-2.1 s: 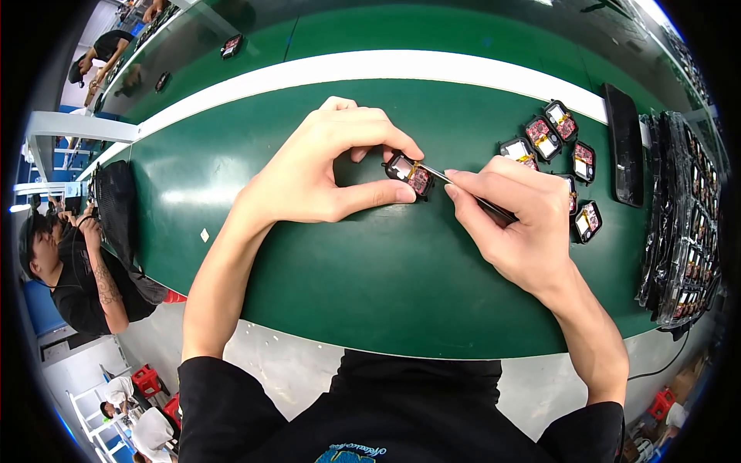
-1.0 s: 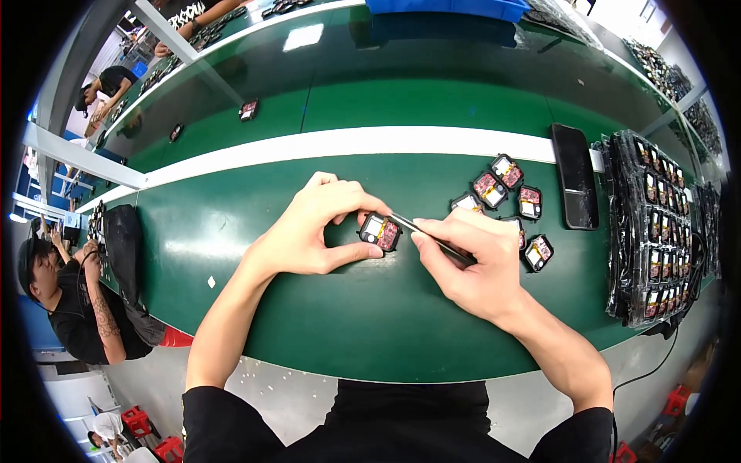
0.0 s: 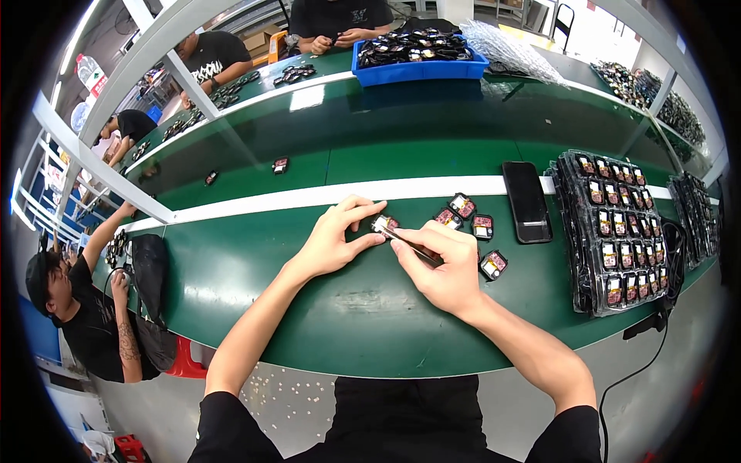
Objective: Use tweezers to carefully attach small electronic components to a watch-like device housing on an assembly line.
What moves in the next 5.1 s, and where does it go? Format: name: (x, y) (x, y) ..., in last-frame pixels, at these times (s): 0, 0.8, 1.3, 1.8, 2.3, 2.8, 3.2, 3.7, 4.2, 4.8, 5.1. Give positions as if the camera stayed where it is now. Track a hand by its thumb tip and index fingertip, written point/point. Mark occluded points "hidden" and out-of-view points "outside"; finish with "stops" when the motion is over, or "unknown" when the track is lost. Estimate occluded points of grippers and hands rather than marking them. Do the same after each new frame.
metal tweezers: (411, 247) (394, 268) (409, 246) (410, 248) (402, 267) (401, 268) (402, 266) (395, 264) (401, 266) stops
black watch housing with red circuit board: (386, 227) (424, 203) stops
black watch housing with red circuit board: (280, 166) (287, 166) (340, 236) (341, 246) (352, 259) stops
left hand: (382, 242)/(387, 207) (309, 170)/(283, 168) (354, 250)/(355, 222) (357, 265)/(361, 232) (357, 284)/(370, 251) stops
right hand: (398, 243)/(395, 229) (386, 269)/(383, 259) (403, 248)/(401, 240) (403, 249)/(401, 239) (399, 268)/(397, 266) (398, 266)/(393, 260) (400, 266)/(394, 256) (396, 264)/(387, 252) (396, 268)/(390, 259) stops

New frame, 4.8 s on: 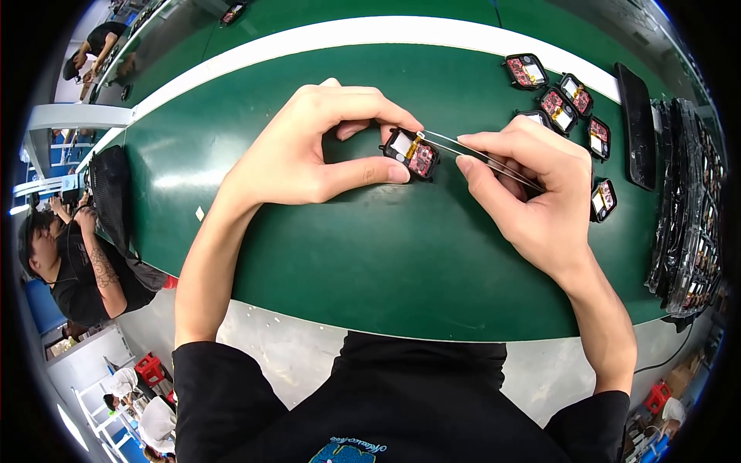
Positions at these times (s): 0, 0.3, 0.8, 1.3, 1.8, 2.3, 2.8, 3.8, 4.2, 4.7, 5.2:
metal tweezers: (482, 160) (480, 166) (471, 167) (474, 167) (470, 168) (475, 172) (478, 170) (487, 154) (491, 149) (500, 142) (500, 139)
left hand: (389, 182)/(416, 133) (394, 182)/(418, 130) (392, 177)/(413, 130) (383, 184)/(408, 130) (379, 187)/(410, 135) (383, 183)/(413, 143) (387, 185)/(415, 136) (388, 191)/(415, 139) (399, 181)/(423, 136) (391, 166)/(401, 151) (398, 163)/(403, 147)
right hand: (475, 163)/(467, 141) (473, 170)/(471, 151) (466, 166)/(458, 144) (465, 169)/(458, 149) (465, 170)/(458, 154) (467, 169)/(460, 157) (473, 169)/(468, 156) (480, 152)/(479, 138) (480, 149)/(479, 129) (487, 139)/(485, 120) (486, 138)/(485, 120)

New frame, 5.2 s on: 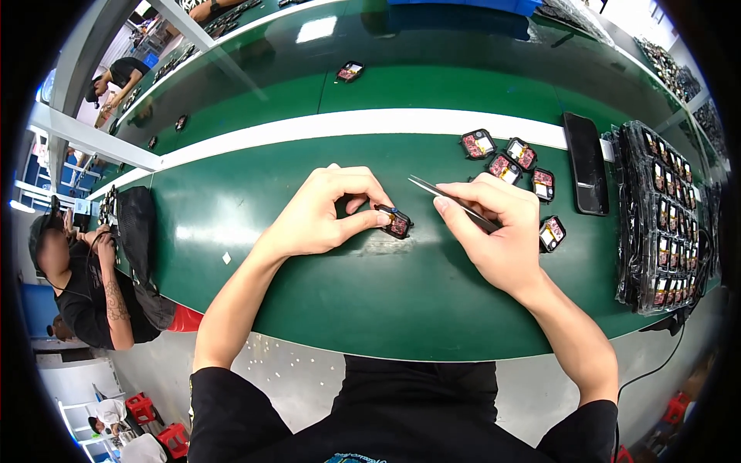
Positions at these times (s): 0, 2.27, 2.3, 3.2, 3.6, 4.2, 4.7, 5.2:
metal tweezers: (454, 203) (441, 223) (441, 225) (441, 228) (443, 232) stops
black watch housing with red circuit board: (394, 221) (467, 176) stops
black watch housing with red circuit board: (350, 72) (372, 220) (371, 222) (370, 223) (364, 221) (367, 225) stops
left hand: (384, 226)/(387, 214) (379, 258)/(396, 197) (379, 258)/(393, 199) (387, 241)/(392, 204) (389, 241)/(395, 206) (390, 244)/(401, 208) (388, 251)/(398, 215) (386, 252)/(399, 214)
right hand: (444, 202)/(443, 190) (434, 223)/(431, 210) (434, 224)/(431, 211) (433, 227)/(433, 218) (433, 229)/(433, 219) (437, 231)/(436, 224) (434, 231)/(433, 223) (439, 231)/(438, 226)

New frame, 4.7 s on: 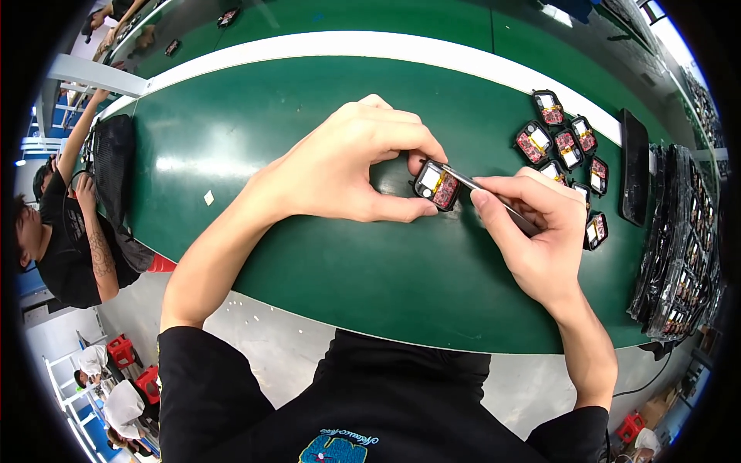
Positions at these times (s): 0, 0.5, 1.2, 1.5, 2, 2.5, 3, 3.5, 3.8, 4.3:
left hand: (418, 209)/(441, 167) (415, 210)/(441, 166) (411, 206)/(438, 164) (410, 204)/(437, 161) (410, 203)/(436, 161) (409, 204)/(437, 160) (413, 206)/(439, 160) (405, 205)/(437, 163) (399, 209)/(434, 163) (403, 212)/(434, 168)

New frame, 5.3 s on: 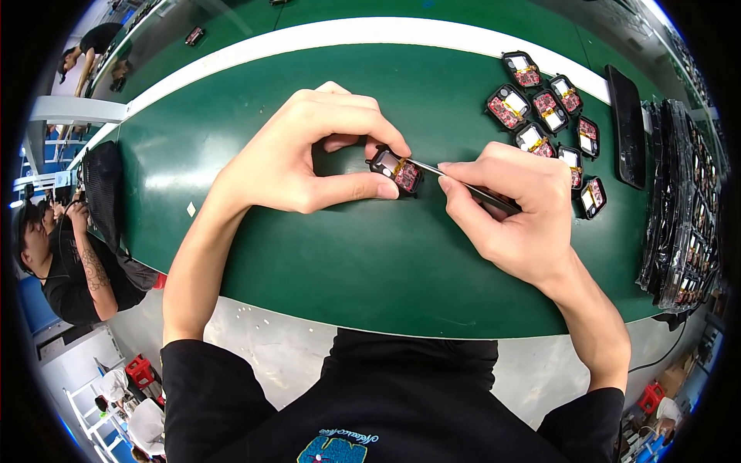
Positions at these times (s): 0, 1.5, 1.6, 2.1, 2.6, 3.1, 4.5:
metal tweezers: (463, 185) (529, 129) (545, 117) (573, 98) (602, 71) (593, 70) (473, 174)
black watch housing with red circuit board: (396, 171) (398, 167) (399, 165) (400, 162) (481, 114) (506, 105) (506, 105)
black watch housing with red circuit board: outside outside outside outside outside outside (397, 133)
left hand: (378, 197)/(400, 156) (380, 198)/(405, 150) (384, 197)/(408, 146) (388, 194)/(402, 142) (470, 144)/(479, 96) (469, 33)/outside (400, 186)/(422, 131)
right hand: (454, 184)/(453, 178) (519, 122)/(523, 103) (536, 109)/(540, 91) (559, 86)/(558, 69) (596, 67)/(596, 57) (588, 67)/(589, 57) (461, 171)/(460, 161)

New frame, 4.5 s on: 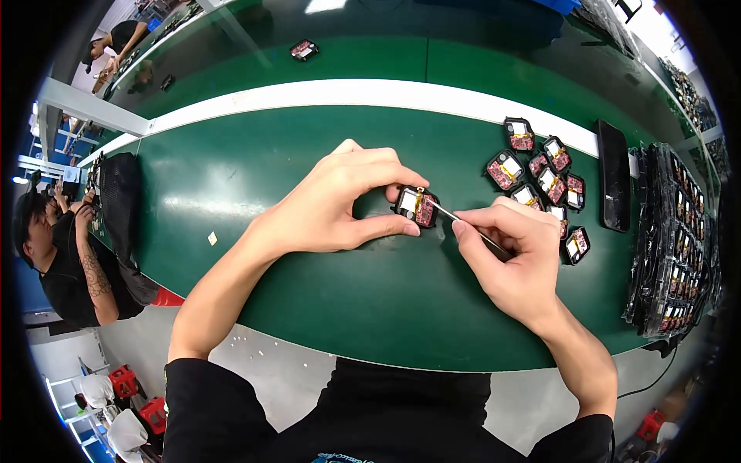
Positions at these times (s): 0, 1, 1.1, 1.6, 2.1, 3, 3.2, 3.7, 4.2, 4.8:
metal tweezers: (470, 229) (469, 225) (468, 225) (467, 224) (467, 228) (466, 231) (495, 208) (404, 309) (416, 281) (417, 272)
black watch housing with red circuit board: (417, 206) (413, 209) (413, 209) (409, 213) (408, 216) (408, 216) (411, 215) (433, 180) (462, 174) (493, 169)
black watch housing with red circuit board: (303, 51) (303, 51) (303, 51) (303, 51) (303, 51) (303, 51) (303, 51) (303, 51) (303, 51) (420, 50)
left hand: (408, 237)/(428, 191) (408, 239)/(421, 195) (409, 237)/(421, 195) (394, 241)/(416, 197) (400, 234)/(414, 199) (395, 243)/(418, 204) (398, 239)/(420, 197) (426, 206)/(433, 164) (520, 177)/(540, 127) (413, 72)/(408, 40)
right hand: (460, 227)/(460, 218) (461, 225)/(460, 210) (461, 225)/(461, 209) (461, 221)/(457, 211) (462, 226)/(458, 216) (462, 231)/(459, 219) (487, 205)/(489, 187) (407, 313)/(396, 305) (411, 286)/(406, 276) (407, 278)/(403, 267)

